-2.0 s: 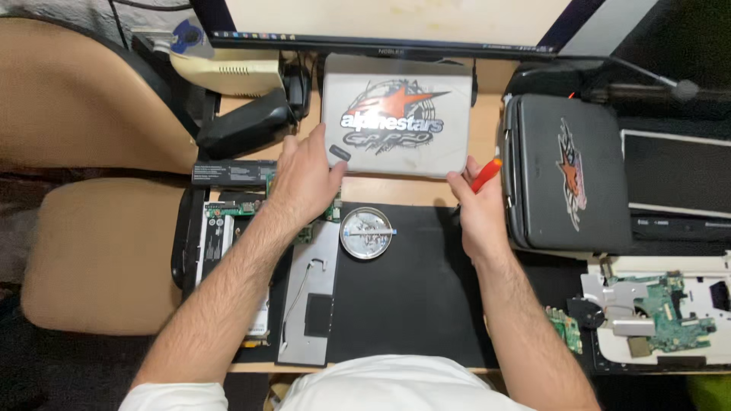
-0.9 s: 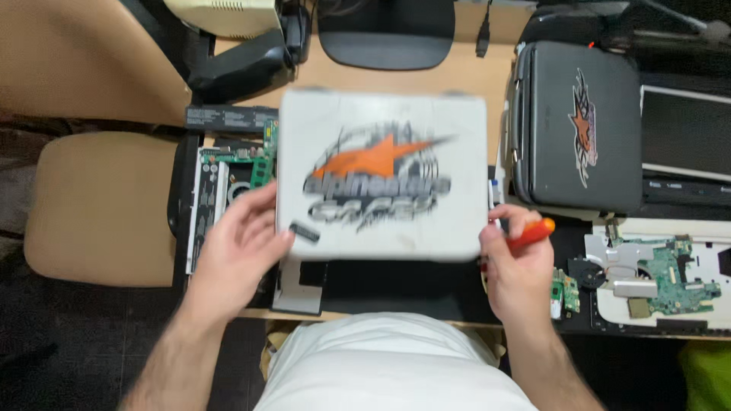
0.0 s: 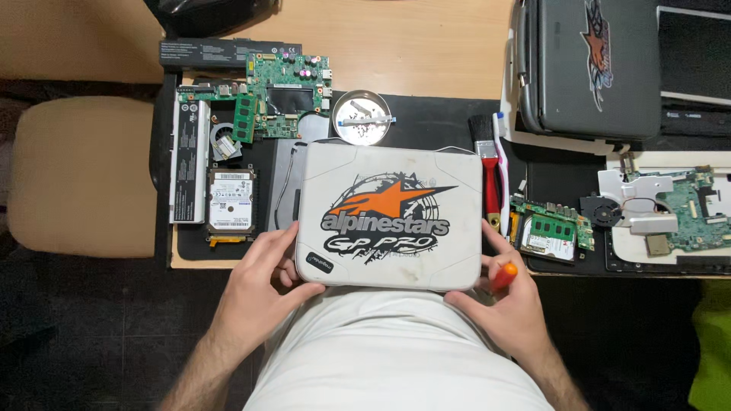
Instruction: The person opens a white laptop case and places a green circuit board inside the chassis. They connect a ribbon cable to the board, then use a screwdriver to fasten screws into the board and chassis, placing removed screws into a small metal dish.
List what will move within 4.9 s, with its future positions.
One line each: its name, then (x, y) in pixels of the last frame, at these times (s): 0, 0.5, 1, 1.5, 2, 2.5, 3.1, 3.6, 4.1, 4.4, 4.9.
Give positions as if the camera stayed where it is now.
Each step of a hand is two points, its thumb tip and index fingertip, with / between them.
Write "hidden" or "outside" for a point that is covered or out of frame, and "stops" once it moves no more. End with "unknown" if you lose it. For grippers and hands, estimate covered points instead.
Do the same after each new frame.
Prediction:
white laptop case with Alpinestars sticker: (389, 217) (391, 202) (392, 202) (400, 209) (399, 166) (394, 151) stops
red and orange screwdriver: (504, 276) (498, 263) (499, 264) (512, 265) (506, 272) (499, 271) (527, 251) (522, 146) (443, 207) (445, 212) (425, 214)
left hand: (319, 288)/(298, 222) (317, 269)/(297, 219) (316, 269)/(334, 206) (306, 289)/(322, 219) (260, 57)/(324, 87) outside/(310, 38) (330, 206)/(308, 176) (360, 252)/(353, 249) (274, 196)/(260, 204) (268, 163)/(252, 165) (284, 141)/(278, 44)
right hand: (450, 296)/(493, 284) (449, 276)/(489, 268) (449, 276)/(490, 266) (456, 283)/(505, 252) (445, 286)/(483, 247) (446, 285)/(483, 224) (503, 254)/(507, 233) (521, 160)/(532, 142) (448, 222)/(447, 198) (451, 230)/(455, 198) (434, 228)/(434, 212)

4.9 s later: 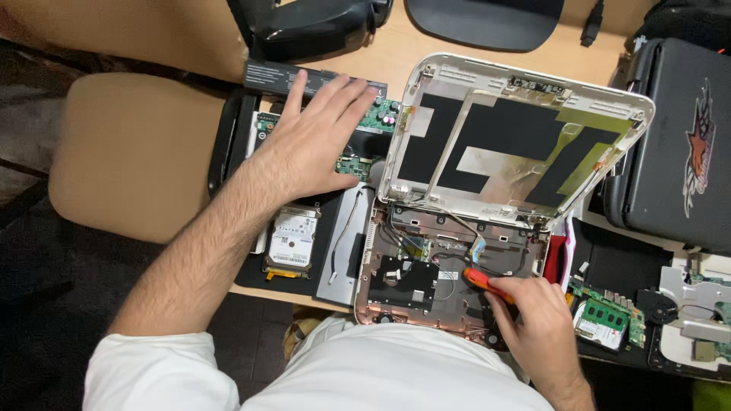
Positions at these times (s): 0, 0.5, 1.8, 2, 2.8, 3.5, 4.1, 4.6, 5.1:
red and orange screwdriver: (483, 282) (483, 284) (532, 274) (575, 264) (573, 242) stops
green motherboard with black patch: (371, 137) (371, 116) (380, 236) (414, 286) (455, 313) (403, 300) (426, 302) (418, 307) (386, 315)
left hand: (354, 184)/(371, 91) (370, 166)/(362, 74) (379, 301)/(363, 171) (404, 339)/(394, 230) (422, 335)/(389, 247) (394, 339)/(375, 298) (382, 345)/(409, 280) (396, 303)/(380, 256) (399, 359)/(373, 276)
right hand: (489, 297)/(493, 283) (488, 299)/(492, 286) (535, 289)/(547, 279) (573, 276)/(591, 275) (478, 323)/(476, 287) (434, 332)/(441, 287) (478, 307)/(488, 289) (433, 343)/(437, 312) (412, 384)/(407, 337)

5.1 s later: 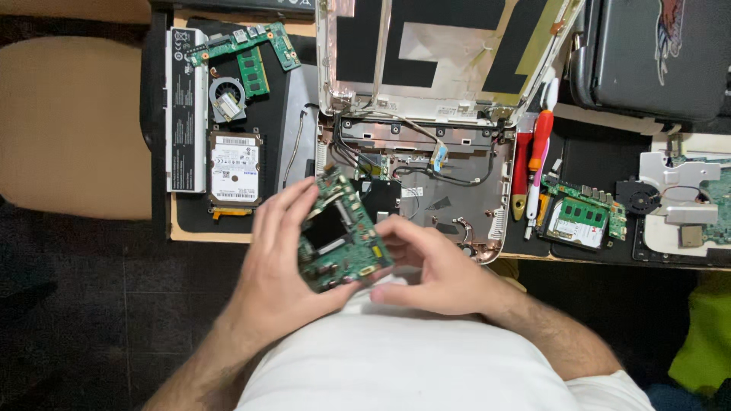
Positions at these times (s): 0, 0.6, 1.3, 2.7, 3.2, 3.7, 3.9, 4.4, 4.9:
green motherboard with black patch: (336, 231) (310, 228) (320, 226) (329, 225) (337, 219) (361, 205) (364, 201) (374, 201) (378, 200)
left hand: (360, 278)/(314, 187) (314, 279)/(303, 189) (320, 279)/(317, 187) (324, 277)/(332, 190) (331, 272)/(339, 185) (356, 254)/(369, 173) (362, 253)/(370, 169) (369, 251)/(375, 180) (371, 245)/(368, 203)
right hand: (371, 297)/(364, 253) (369, 175)/(390, 168) (401, 153)/(385, 148) (392, 158)/(394, 152) (402, 177)/(407, 155) (408, 142)/(424, 139) (408, 131)/(406, 135) (400, 144)/(401, 143) (394, 159)/(390, 154)

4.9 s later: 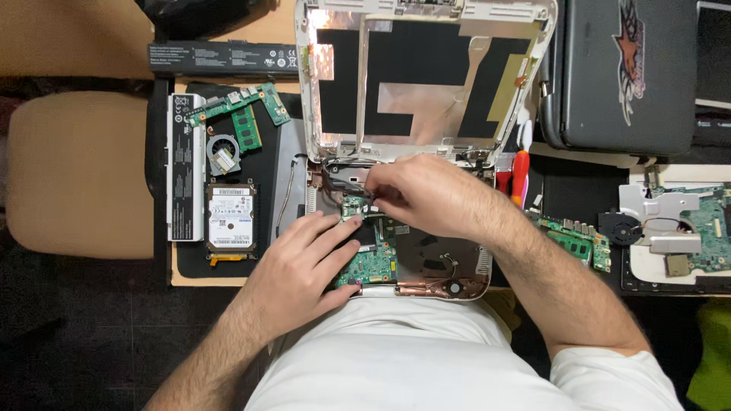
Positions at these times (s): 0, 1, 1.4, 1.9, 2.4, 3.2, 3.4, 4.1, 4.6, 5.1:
green motherboard with black patch: (365, 242) (364, 235) (364, 233) (363, 227) (351, 226) (357, 231) (359, 230) (358, 230) (356, 221) (355, 235)
left hand: (361, 285)/(355, 246) (354, 278)/(354, 243) (355, 274)/(354, 239) (351, 269)/(357, 234) (306, 242)/(286, 207) (313, 248)/(307, 221) (317, 247)/(309, 222) (313, 250)/(313, 221) (392, 293)/(384, 263) (398, 304)/(384, 246)
right hand: (379, 203)/(375, 197) (385, 188)/(377, 184) (385, 186)/(378, 185) (381, 203)/(371, 190) (387, 227)/(364, 194) (381, 271)/(381, 259) (380, 269)/(379, 263) (385, 266)/(382, 263) (430, 285)/(431, 285) (505, 180)/(529, 188)

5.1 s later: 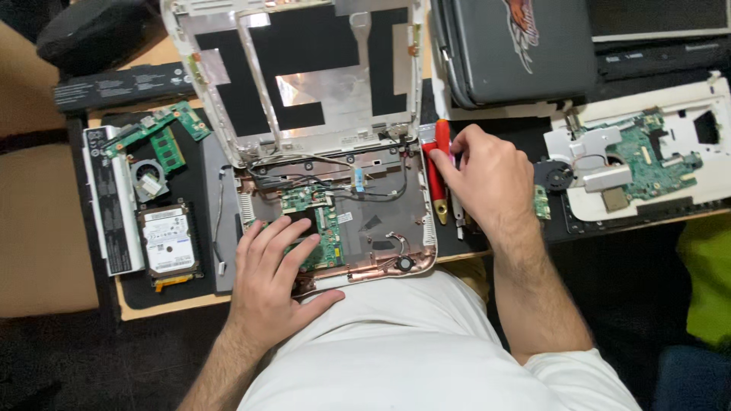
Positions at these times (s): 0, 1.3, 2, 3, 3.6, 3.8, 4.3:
white laptop case with Alpinestars sticker: (328, 154) (327, 162) (331, 211) (325, 209) stops
red and orange screwdriver: (443, 137) (445, 191) (489, 177) (363, 132) (399, 155) (416, 227) (331, 324)
small round metal screw dish: hidden hidden (265, 107) (280, 103) (179, 159) (143, 219) (275, 294)
left hand: (345, 292)/(317, 237) (216, 162)/(207, 136) (228, 192)/(230, 199) (297, 140)/(270, 64) (229, 193)/(161, 126) (190, 245)/(114, 188) (300, 314)/(263, 258)
right hand: (432, 152)/(458, 155) (420, 203)/(431, 196) (453, 184)/(470, 194) (369, 144)/(342, 134) (408, 163)/(374, 156) (391, 219)/(377, 214) (326, 325)/(298, 297)

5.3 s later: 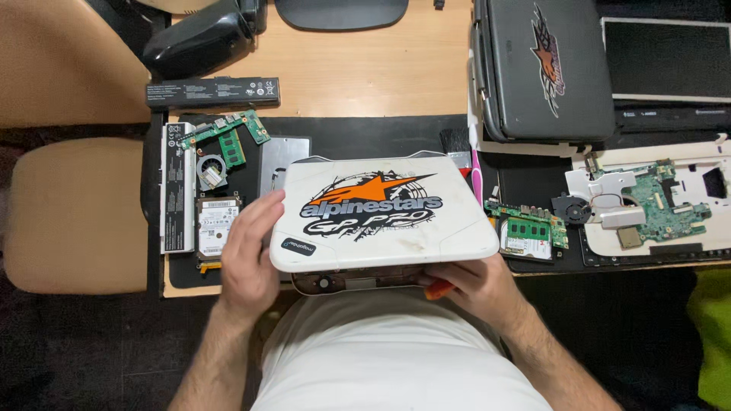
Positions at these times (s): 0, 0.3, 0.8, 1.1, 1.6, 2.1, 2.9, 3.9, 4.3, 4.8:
white laptop case with Alpinestars sticker: (380, 217) (377, 213) (373, 175) (372, 173) (370, 162) (369, 168) stops
red and orange screwdriver: (439, 289) (440, 295) (438, 291) (439, 289) (438, 287) (460, 268) (436, 271) (433, 252) stops
small round metal screw dish: (384, 248) (402, 238) (402, 238) (402, 238) (402, 238) (402, 238) (403, 247) (406, 233) (405, 225) (405, 225)
left hand: (270, 252)/(282, 206) (266, 228)/(285, 197) (260, 109)/(282, 111) (274, 134)/(270, 179) (276, 130)/(264, 172) (371, 297)/(344, 234) (405, 279)/(389, 216) (386, 267)/(378, 225) (386, 250)/(382, 219) (391, 249)/(384, 217)
right hand: (428, 283)/(427, 269) (431, 289)/(432, 281) (421, 296)/(432, 287) (426, 288)/(436, 285) (427, 290)/(440, 283) (423, 267)/(462, 268) (402, 271)/(438, 268) (404, 256)/(438, 249) (406, 250)/(436, 244) (403, 249)/(437, 245)

